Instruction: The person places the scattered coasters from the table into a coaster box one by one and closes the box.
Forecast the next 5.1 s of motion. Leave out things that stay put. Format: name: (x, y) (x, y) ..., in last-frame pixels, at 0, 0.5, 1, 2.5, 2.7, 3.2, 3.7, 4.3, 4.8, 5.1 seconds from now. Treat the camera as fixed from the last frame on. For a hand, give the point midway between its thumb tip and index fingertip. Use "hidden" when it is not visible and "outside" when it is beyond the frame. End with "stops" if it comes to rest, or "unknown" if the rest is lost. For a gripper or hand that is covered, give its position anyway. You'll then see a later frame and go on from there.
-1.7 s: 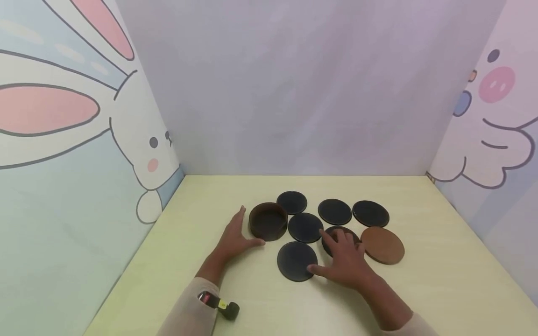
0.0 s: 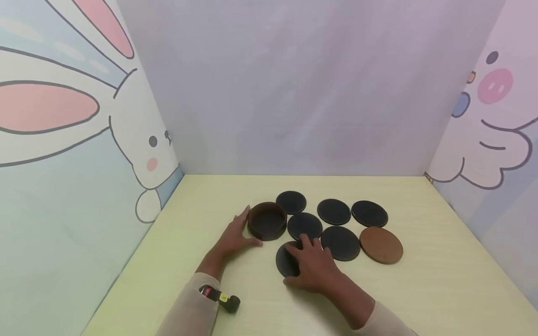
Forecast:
round black coaster: (293, 260) (292, 261) (292, 261) (292, 248) (291, 244) (283, 230) (274, 220) (267, 214) stops
right hand: (285, 268) (286, 269) (287, 270) (288, 253) (287, 249) (277, 236) (269, 225) (263, 218) stops

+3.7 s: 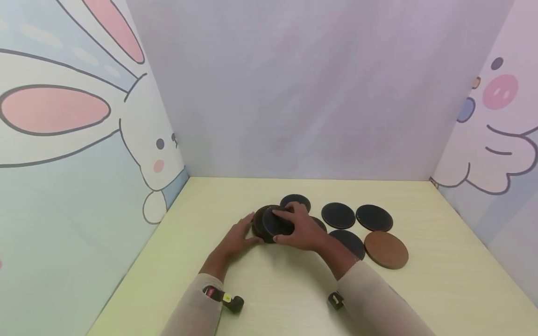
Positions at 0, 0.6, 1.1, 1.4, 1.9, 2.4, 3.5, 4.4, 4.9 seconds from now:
round black coaster: (318, 225) (318, 225) (318, 225) (318, 225) (318, 225) (318, 225) (318, 225) (308, 233) (308, 233)
right hand: (274, 227) (267, 220) (267, 221) (266, 221) (270, 216) (287, 217) (303, 240) stops

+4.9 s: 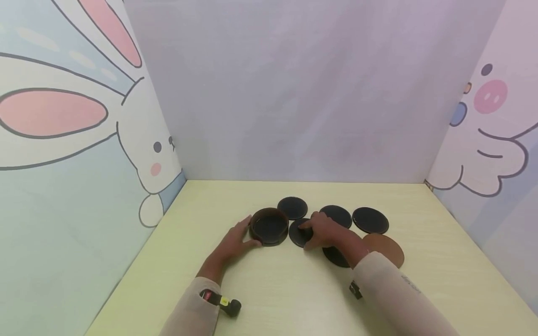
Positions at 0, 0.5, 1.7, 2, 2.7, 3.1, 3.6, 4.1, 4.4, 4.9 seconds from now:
round black coaster: (303, 233) (304, 233) (306, 230) (307, 223) (294, 211) (284, 210) (272, 216) (268, 221) (266, 225) (269, 228)
right hand: (304, 242) (303, 241) (306, 236) (306, 230) (293, 218) (281, 215) (270, 222) (268, 225) (267, 223) (273, 211)

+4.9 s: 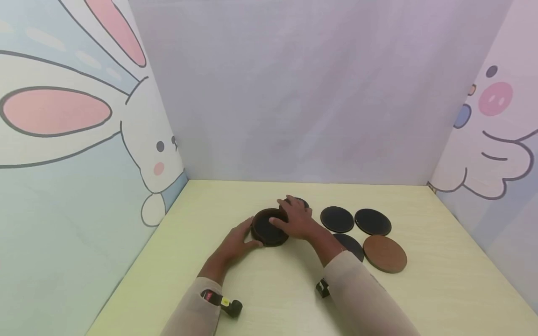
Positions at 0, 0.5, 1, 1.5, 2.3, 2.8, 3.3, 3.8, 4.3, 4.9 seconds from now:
round black coaster: (301, 203) (301, 203) (301, 203) (301, 203) (289, 210) (290, 209) (291, 209) stops
right hand: (275, 211) (292, 204) (294, 208) (291, 219) (289, 221) (288, 220) (290, 219) stops

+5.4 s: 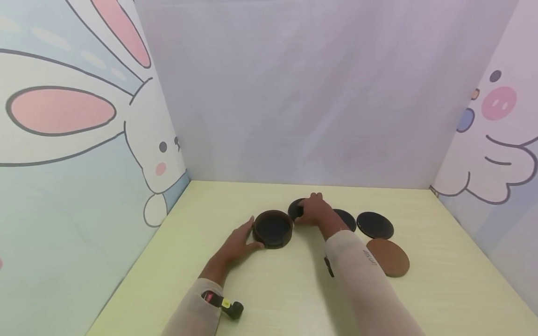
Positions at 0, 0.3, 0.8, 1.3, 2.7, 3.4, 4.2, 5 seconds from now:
round black coaster: (300, 210) (302, 208) (299, 203) (294, 203) (272, 222) (273, 228) stops
right hand: (298, 216) (300, 213) (297, 208) (291, 208) (273, 227) (270, 227) (284, 212) (318, 216)

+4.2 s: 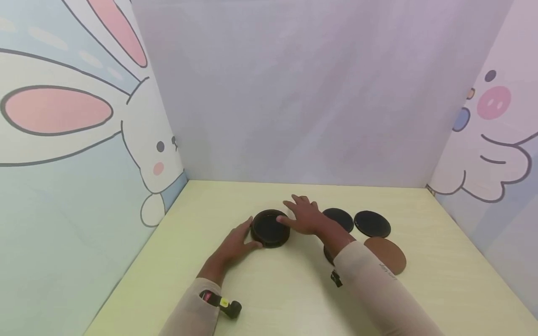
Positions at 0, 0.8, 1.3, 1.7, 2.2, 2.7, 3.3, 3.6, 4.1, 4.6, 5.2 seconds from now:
round black coaster: (339, 219) (339, 219) (339, 219) (331, 221) (331, 221) (332, 222) (333, 223) (333, 222) (329, 216) (324, 212) (309, 210)
right hand: (282, 211) (316, 215) (326, 218) (330, 221) (330, 223) (330, 222) (330, 224) (330, 223) (327, 216) (321, 211) (305, 210)

